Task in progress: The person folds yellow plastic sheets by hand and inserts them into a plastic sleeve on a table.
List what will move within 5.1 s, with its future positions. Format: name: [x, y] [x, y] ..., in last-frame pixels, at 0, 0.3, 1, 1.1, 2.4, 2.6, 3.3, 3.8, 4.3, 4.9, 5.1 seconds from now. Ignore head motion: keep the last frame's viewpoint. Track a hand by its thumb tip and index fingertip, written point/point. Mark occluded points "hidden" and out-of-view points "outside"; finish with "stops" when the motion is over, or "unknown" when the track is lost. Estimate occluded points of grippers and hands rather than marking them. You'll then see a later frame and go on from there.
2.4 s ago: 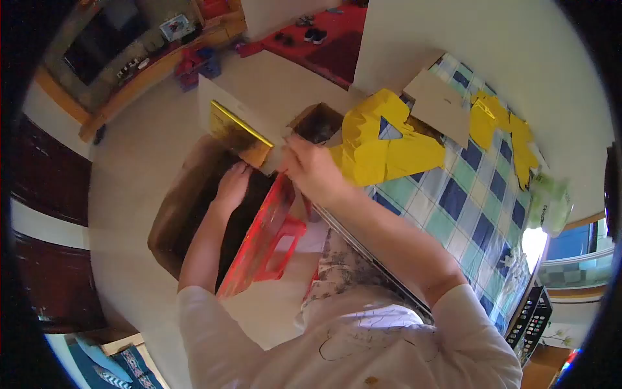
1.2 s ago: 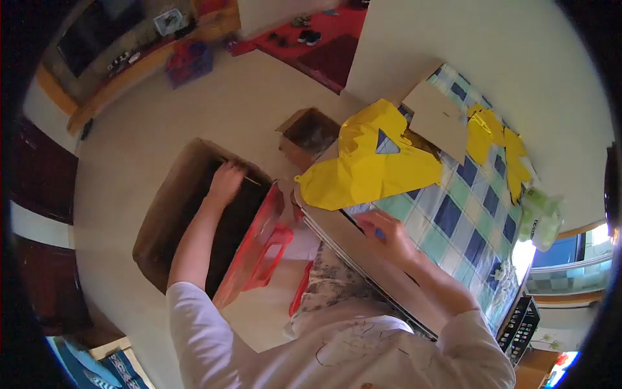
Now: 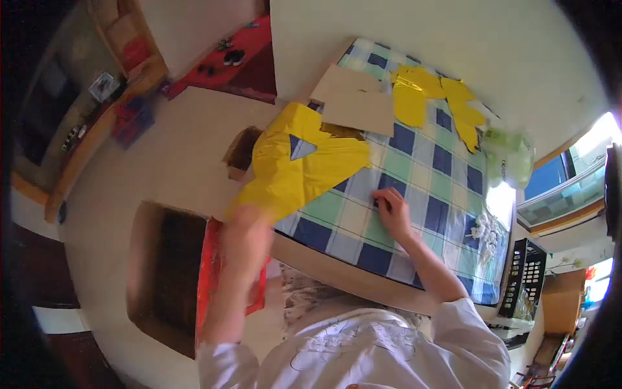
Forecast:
gold foil A-shaped sheet: [294, 170] [298, 170] [292, 153] [304, 164] [293, 157] [292, 154] [300, 147] [302, 162] [300, 161] [315, 155] [305, 154]
left hand: [262, 221]/[263, 214] [345, 177]/[347, 163] [332, 158]/[329, 155] [314, 130]/[313, 120] [336, 170]/[327, 170] [320, 154]/[314, 153] [336, 170]/[324, 167] [335, 183]/[351, 169] [344, 169]/[345, 158] [336, 149]/[330, 151] [300, 126]/[295, 128]
right hand: [379, 201]/[373, 195] [379, 181]/[375, 163] [350, 179]/[345, 165] [352, 180]/[347, 166] [359, 181]/[352, 165] [362, 180]/[352, 166] [358, 187]/[354, 176] [365, 183]/[361, 170] [365, 183]/[358, 168] [362, 181]/[355, 165] [360, 183]/[352, 170]

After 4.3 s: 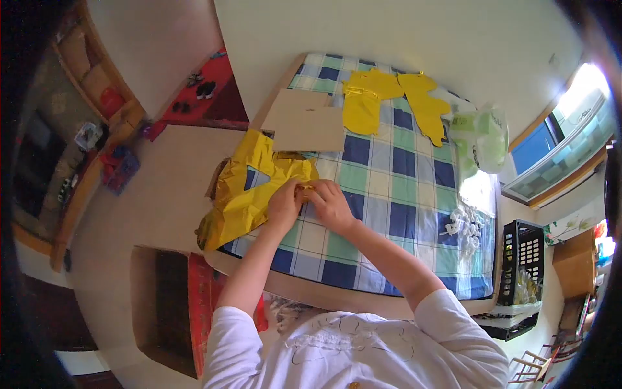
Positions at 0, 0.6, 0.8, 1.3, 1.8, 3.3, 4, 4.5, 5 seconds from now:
gold foil A-shaped sheet: [260, 191] [278, 182] [270, 182] [191, 176] [103, 180] [436, 211] [415, 217] [412, 195] [424, 192]
left hand: [298, 193]/[297, 183] [288, 176]/[284, 178] [252, 160]/[249, 162] [147, 145]/[148, 144] [131, 122]/[127, 117] [371, 261]/[382, 238] [369, 229]/[373, 207] [394, 220]/[399, 198] [404, 206]/[405, 180]
right hand: [318, 203]/[306, 191] [316, 202]/[306, 188] [316, 203]/[306, 192] [318, 201]/[305, 191] [314, 204]/[305, 194] [438, 233]/[444, 222] [413, 232]/[416, 213] [427, 204]/[431, 193] [437, 147]/[436, 146]

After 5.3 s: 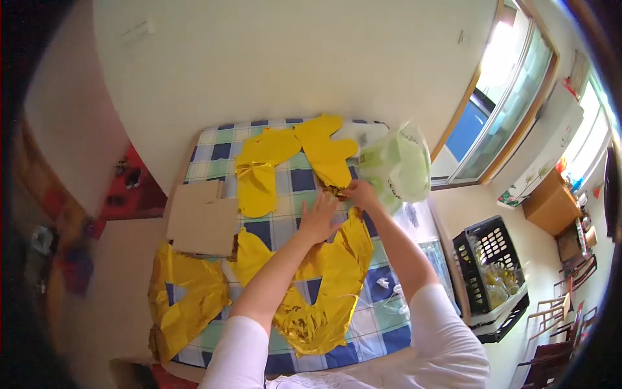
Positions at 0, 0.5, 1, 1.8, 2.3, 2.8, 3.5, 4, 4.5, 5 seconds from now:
gold foil letter sheet with lobes: [327, 153] [330, 141] [367, 95] [349, 248] [318, 310] [326, 314] [318, 294] [312, 279] stops
gold foil letter sheet with lobes: hidden [331, 164] [340, 143] [348, 202] [343, 232] [336, 157] [324, 150] stops
left hand: [340, 224]/[335, 201] [347, 215]/[342, 197] [347, 215]/[342, 197] [325, 229]/[315, 217] [320, 264]/[317, 239] [325, 282]/[323, 264] [303, 288]/[296, 276] [299, 310]/[293, 288] [304, 321]/[303, 300] [301, 313]/[297, 292]
right hand: [344, 192]/[350, 192] [373, 129]/[374, 131] [412, 74]/[412, 72] [383, 280]/[380, 273] [347, 226]/[345, 219] [351, 146]/[353, 138] [361, 270]/[362, 253] [326, 256]/[314, 237] [364, 310]/[367, 304] [368, 296]/[368, 280]

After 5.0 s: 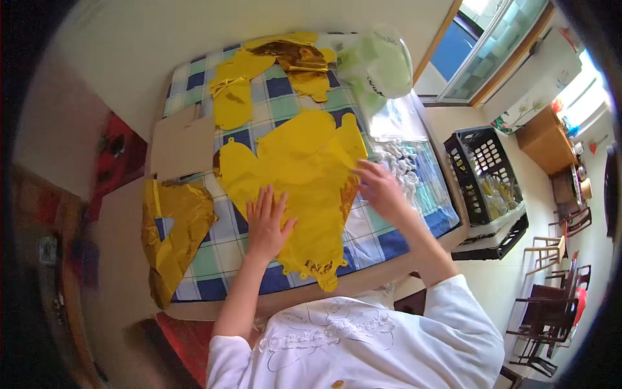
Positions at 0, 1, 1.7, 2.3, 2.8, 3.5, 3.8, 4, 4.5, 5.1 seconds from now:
left hand: [289, 218]/[281, 194] [273, 212]/[263, 193] [273, 212]/[263, 195] [272, 211]/[263, 194] [276, 213]/[266, 197] [261, 215]/[249, 197] [256, 216]/[244, 199] [257, 215]/[246, 198] [199, 163]/[199, 145] [242, 124]/[241, 125]
right hand: [357, 190]/[354, 172] [449, 217]/[449, 214] [426, 228]/[429, 226] [440, 217]/[439, 214] [419, 216]/[421, 206] [284, 194]/[282, 170] [291, 180]/[286, 157] [333, 155]/[333, 135] [310, 153]/[310, 136] [309, 153]/[310, 136]

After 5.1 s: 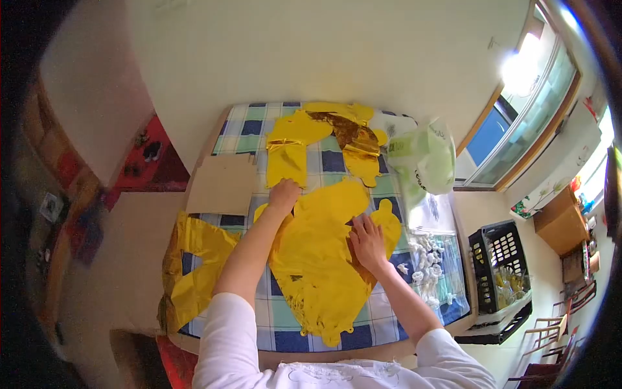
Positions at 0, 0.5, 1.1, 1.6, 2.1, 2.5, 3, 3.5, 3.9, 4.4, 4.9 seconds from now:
gold foil bent letter sheet: [289, 146] [293, 144] [292, 146] [285, 98] [276, 27] [339, 167] [336, 254] [324, 255] [326, 247] [316, 263] [318, 251]
left hand: [293, 189]/[291, 189] [280, 157]/[283, 158] [287, 162]/[285, 163] [268, 39]/[266, 40] outside [322, 252]/[331, 243] [323, 318]/[329, 311] [321, 332]/[326, 328] [323, 330]/[322, 328] [319, 334]/[329, 326] [340, 289]/[341, 263]
right hand: [352, 235]/[355, 218] [303, 203]/[296, 190] [304, 201]/[300, 188] [300, 197]/[298, 190] [300, 204]/[298, 192] [359, 192]/[341, 195] [364, 213]/[361, 215] [348, 203]/[356, 197] [353, 184]/[357, 177] [366, 259]/[366, 244] [369, 261]/[368, 249]

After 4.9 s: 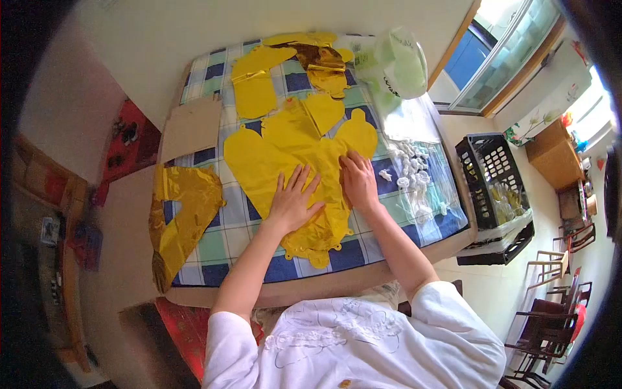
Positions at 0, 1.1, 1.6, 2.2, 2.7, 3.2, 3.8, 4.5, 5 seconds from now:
left hand: [320, 204]/[317, 175] [317, 204]/[321, 182] [318, 208]/[322, 185] [303, 202]/[306, 177] [298, 198]/[297, 176] [314, 204]/[312, 183] [317, 203]/[315, 182] [313, 198]/[303, 171] [316, 204]/[314, 183]
right hand: [346, 170]/[343, 157] [336, 202]/[337, 189] [349, 194]/[344, 183] [343, 193]/[340, 179] [329, 238]/[321, 222] [345, 163]/[347, 145] [342, 161]/[341, 146] [332, 193]/[321, 180] [345, 123]/[352, 111]

